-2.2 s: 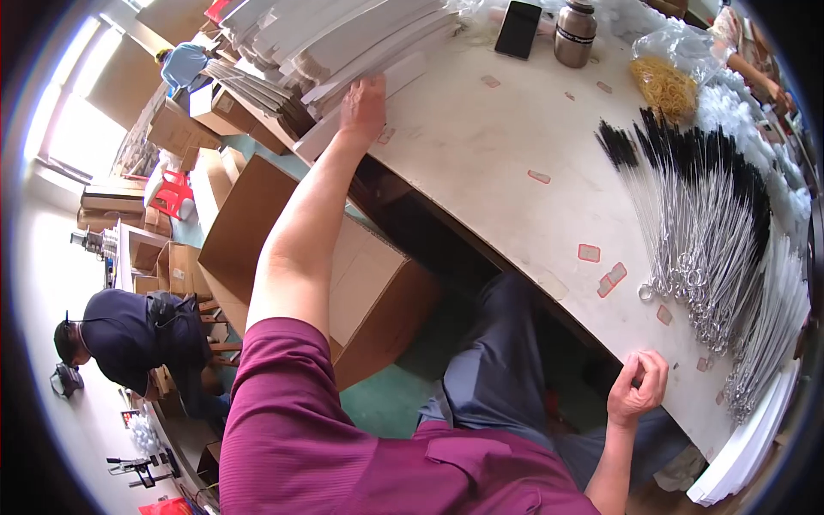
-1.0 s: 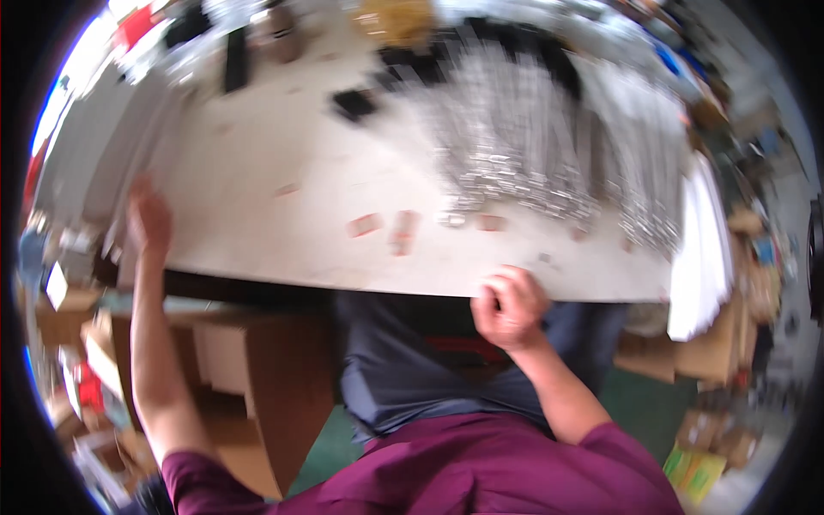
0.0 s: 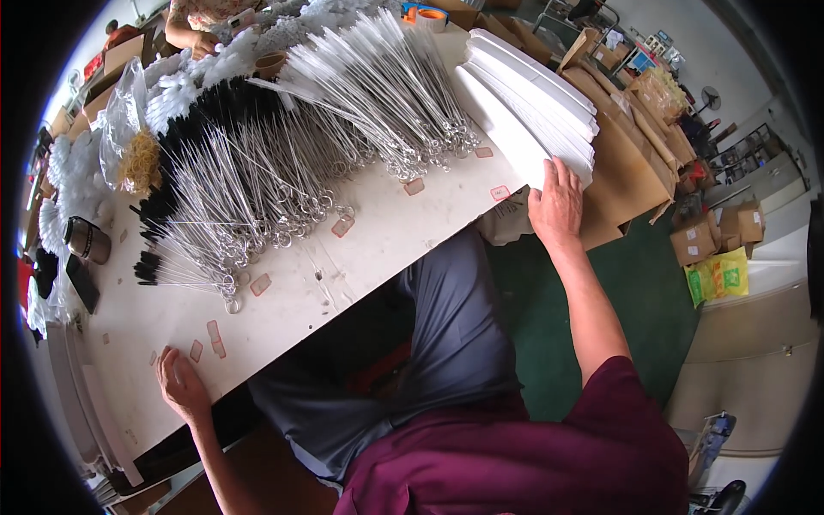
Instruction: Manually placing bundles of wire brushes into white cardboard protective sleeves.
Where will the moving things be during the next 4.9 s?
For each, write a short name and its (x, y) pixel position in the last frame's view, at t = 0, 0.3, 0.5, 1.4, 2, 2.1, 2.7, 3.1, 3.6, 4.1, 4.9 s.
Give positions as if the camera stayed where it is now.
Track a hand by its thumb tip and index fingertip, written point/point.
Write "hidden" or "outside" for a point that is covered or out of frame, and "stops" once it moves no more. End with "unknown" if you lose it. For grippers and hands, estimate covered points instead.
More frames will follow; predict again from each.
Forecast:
white cardboard sleeve: (502, 126) (504, 126) (503, 126) (506, 128) (297, 266) (277, 316) (256, 347) (252, 361) (252, 355) (259, 356) (269, 323)
left hand: (177, 361)/(173, 352) (178, 360)/(173, 351) (177, 361)/(173, 352) (177, 361)/(173, 352) (274, 361)/(250, 327) (311, 355)/(280, 306) (311, 330)/(287, 284) (310, 329)/(288, 287) (310, 335)/(291, 289) (323, 330)/(307, 289) (294, 333)/(266, 294)
right hand: (536, 191)/(548, 160) (537, 189)/(549, 162) (536, 188)/(550, 161) (542, 191)/(551, 162) (418, 274)/(395, 234) (390, 301)/(357, 273) (358, 293)/(343, 258) (338, 296)/(338, 274) (348, 281)/(342, 290) (345, 318)/(319, 276) (341, 300)/(316, 263)

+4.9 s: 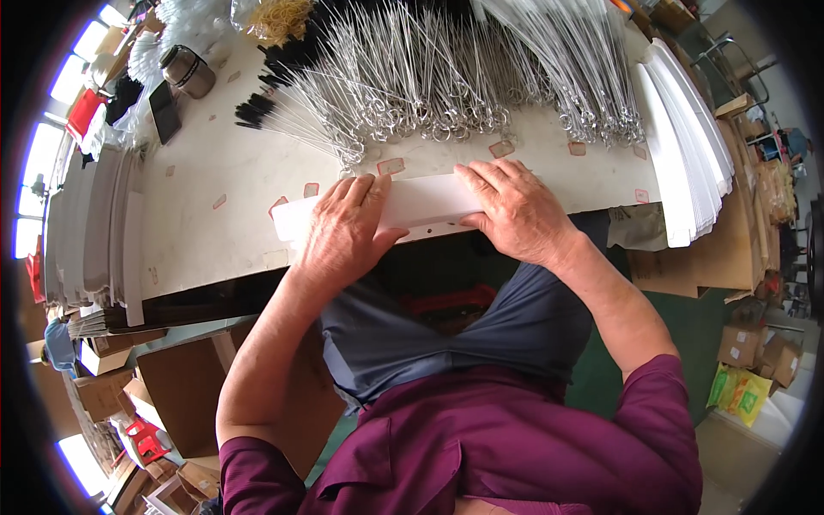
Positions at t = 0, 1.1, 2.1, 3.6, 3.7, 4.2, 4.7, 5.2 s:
white cardboard sleeve: (402, 205) (410, 216) (427, 270) (426, 301) (425, 301) (433, 303) (424, 301) (414, 305)
left hand: (402, 229)/(392, 178) (346, 259)/(314, 208) (432, 297)/(408, 259) (448, 305)/(418, 265) (448, 304)/(417, 263) (452, 310)/(427, 285) (443, 309)/(419, 279) (439, 308)/(414, 276)
right hand: (466, 218)/(460, 170) (491, 223)/(505, 166) (464, 264)/(474, 231) (439, 289)/(433, 278) (436, 287)/(433, 280) (440, 280)/(446, 289) (430, 308)/(431, 276) (432, 298)/(425, 274)

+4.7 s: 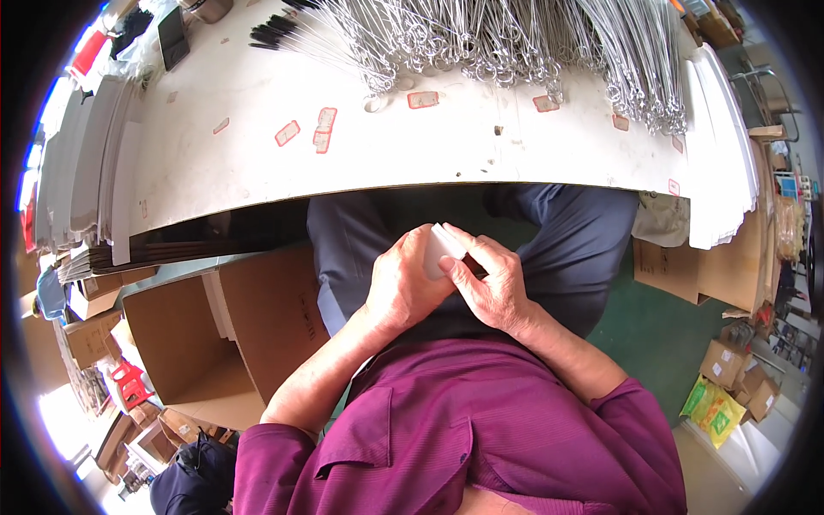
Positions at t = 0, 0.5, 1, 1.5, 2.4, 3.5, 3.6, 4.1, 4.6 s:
white cardboard sleeve: (440, 252) (427, 255) (254, 222) (218, 154) stops
bunch of black-bristled wire brushes: hidden hidden hidden hidden outside (580, 40) (610, 66) (665, 130) (665, 125)
left hand: (455, 265)/(433, 228) (451, 263)/(428, 224) (277, 176)/(243, 174) (381, 84)/(357, 64) outside (487, 231)/(510, 201) (518, 233)/(544, 197) (609, 107)/(597, 96) (608, 66)/(601, 69)
right hand: (443, 261)/(448, 226) (446, 250)/(442, 224) (484, 144)/(483, 133) (483, 146)/(484, 140) (357, 123)/(351, 83) (577, 43)/(509, 33) (622, 66)/(565, 49) (662, 132)/(635, 121) (662, 124)/(635, 117)

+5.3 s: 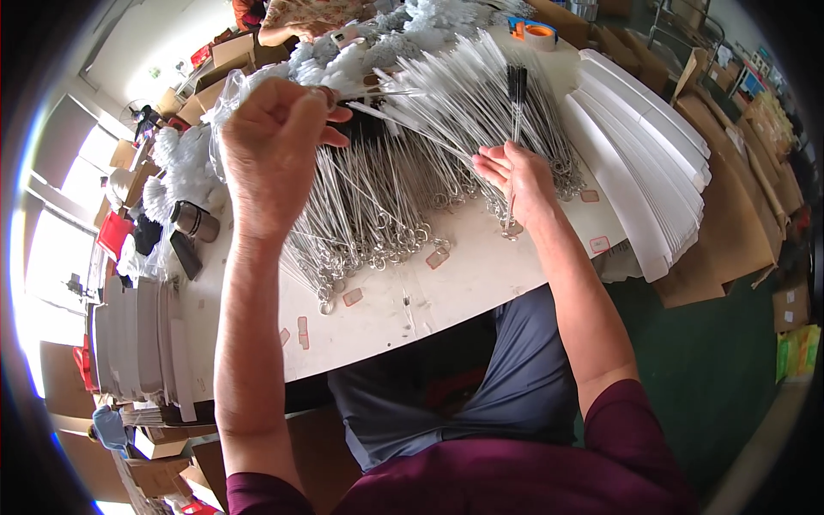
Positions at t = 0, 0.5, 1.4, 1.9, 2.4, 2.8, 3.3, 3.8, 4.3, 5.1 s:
white cardboard sleeve: (243, 357) (243, 357) (243, 357) (243, 357) (250, 355) (236, 355) (239, 351) (275, 358) (285, 361) (332, 416)
bunch of black-bristled wire brushes: (515, 148) (420, 176) (384, 305) (388, 326) (382, 340) (361, 393) (369, 396) (384, 389) (391, 384) (403, 375)
bunch of white-bristled wire brushes: (399, 94) (346, 290) (365, 310) (384, 326) (380, 342) (358, 394) (367, 397) (393, 394) (396, 387) (402, 377)
left hand: (311, 93)/(324, 102) (211, 161)/(242, 168) (279, 257)/(281, 264) (293, 324)/(277, 312) (257, 356)/(247, 366) (220, 344)/(244, 331) (235, 340)/(247, 319) (281, 348)/(301, 334) (347, 408)/(326, 378) (376, 396)/(358, 383)
right hand: (507, 140)/(490, 152) (429, 179)/(406, 207) (403, 326)/(395, 347) (404, 347)/(409, 360) (405, 361)/(406, 365) (390, 404)/(396, 412) (398, 407)/(407, 423) (357, 383)/(367, 387) (367, 386)/(382, 382) (394, 342)/(411, 343)

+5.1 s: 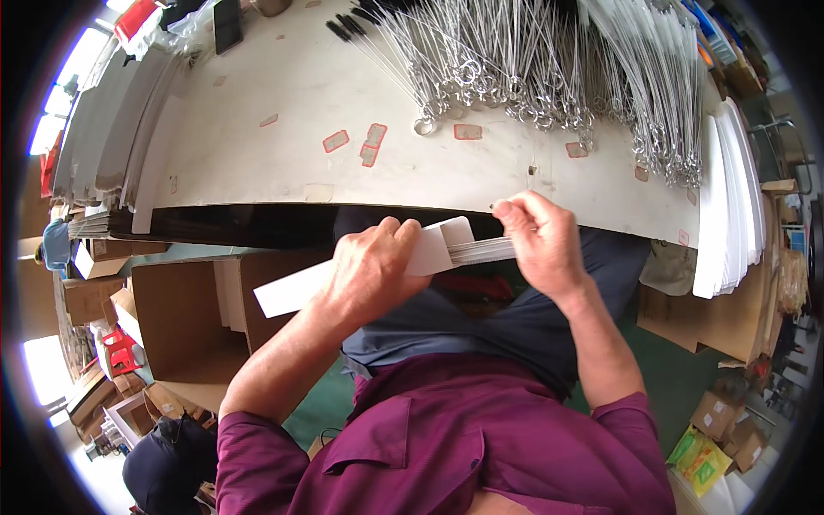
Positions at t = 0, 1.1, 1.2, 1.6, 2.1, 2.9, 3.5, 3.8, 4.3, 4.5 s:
white cardboard sleeve: (360, 270) (392, 283) (390, 284) (396, 285) (398, 286) (406, 285) (448, 269) (447, 266) (451, 271) (451, 272)
left hand: (422, 264)/(414, 239) (445, 275)/(423, 255) (446, 277)/(424, 257) (452, 281)/(427, 258) (453, 279)/(428, 260) (456, 284)/(433, 256) (469, 285)/(459, 235) (463, 282)/(451, 241) (463, 286)/(447, 249) (463, 290)/(445, 252)
right hand: (495, 208)/(504, 219) (481, 235)/(486, 219) (476, 238)/(484, 221) (476, 237)/(475, 225) (474, 249)/(481, 232) (479, 256)/(482, 239) (480, 263)/(473, 254) (473, 263)/(471, 251) (464, 258)/(468, 259) (469, 256)/(470, 262)

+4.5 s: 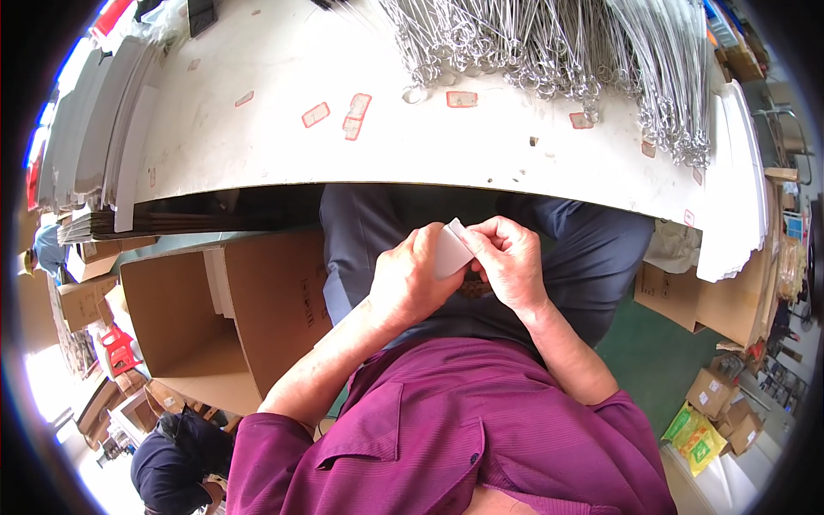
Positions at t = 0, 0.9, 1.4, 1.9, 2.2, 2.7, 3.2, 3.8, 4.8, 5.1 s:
white cardboard sleeve: (447, 252) (441, 255) (419, 258) (162, 198) (135, 163) (136, 155) (128, 168) (125, 136) stops
white cardboard sleeve: hidden hidden hidden hidden hidden hidden hidden (740, 191) (725, 173) (733, 182)
left hand: (459, 268)/(440, 228) (453, 268)/(436, 228) (445, 276)/(425, 238) (185, 198)/(177, 189) (149, 158)/(145, 157) (147, 156)/(143, 148) (143, 163)/(134, 154) (270, 113)/(266, 96) (290, 116)/(289, 107) (287, 115)/(285, 107)
right hand: (465, 232)/(466, 239) (447, 263)/(453, 229) (466, 235)/(461, 208) (463, 149)/(460, 140) (464, 155)/(465, 150) (467, 154)/(467, 151) (465, 153)/(465, 149) (603, 173)/(609, 170) (697, 237)/(720, 227) (708, 245)/(734, 237)

